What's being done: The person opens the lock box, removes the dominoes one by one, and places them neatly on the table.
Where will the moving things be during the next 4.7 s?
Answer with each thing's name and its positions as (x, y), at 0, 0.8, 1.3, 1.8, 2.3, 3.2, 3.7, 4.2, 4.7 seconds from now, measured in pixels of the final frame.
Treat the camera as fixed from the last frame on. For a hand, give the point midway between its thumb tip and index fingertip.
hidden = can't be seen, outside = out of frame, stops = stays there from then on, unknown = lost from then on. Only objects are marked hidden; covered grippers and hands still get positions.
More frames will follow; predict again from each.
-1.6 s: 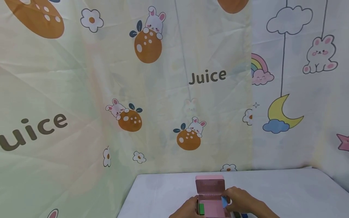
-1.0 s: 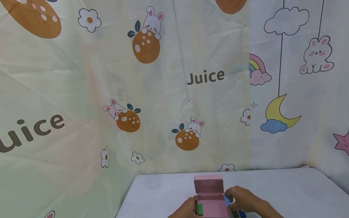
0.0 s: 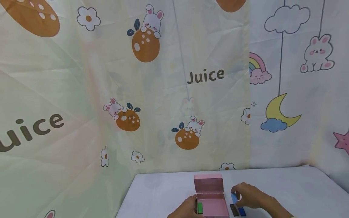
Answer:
light blue domino: (234, 198) (241, 198) (244, 201) (248, 205) (249, 207) stops
right hand: (235, 203) (241, 204) (245, 206) (249, 210) (249, 212) (250, 212) (250, 212) (241, 206) (224, 203)

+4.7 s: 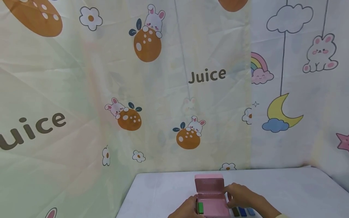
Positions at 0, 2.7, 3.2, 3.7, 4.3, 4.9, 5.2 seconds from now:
green domino: (201, 208) (201, 207) (201, 206) (201, 206) (203, 206) (208, 205) (209, 205)
right hand: (225, 203) (199, 213) (200, 213) (200, 213) (201, 212) (205, 209) (207, 210)

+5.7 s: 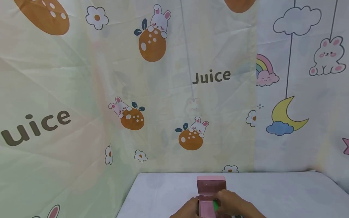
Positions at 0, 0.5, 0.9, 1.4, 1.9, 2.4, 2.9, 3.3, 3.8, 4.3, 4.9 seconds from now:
green domino: (215, 206) (220, 205) (223, 204) (225, 202) (231, 203) (237, 203) (246, 205) (249, 205) (252, 205) (255, 206) (259, 207)
right hand: (213, 209) (219, 209) (223, 209) (224, 208) (230, 208) (237, 210) (247, 212) (250, 211) (252, 212) (256, 213) (262, 214)

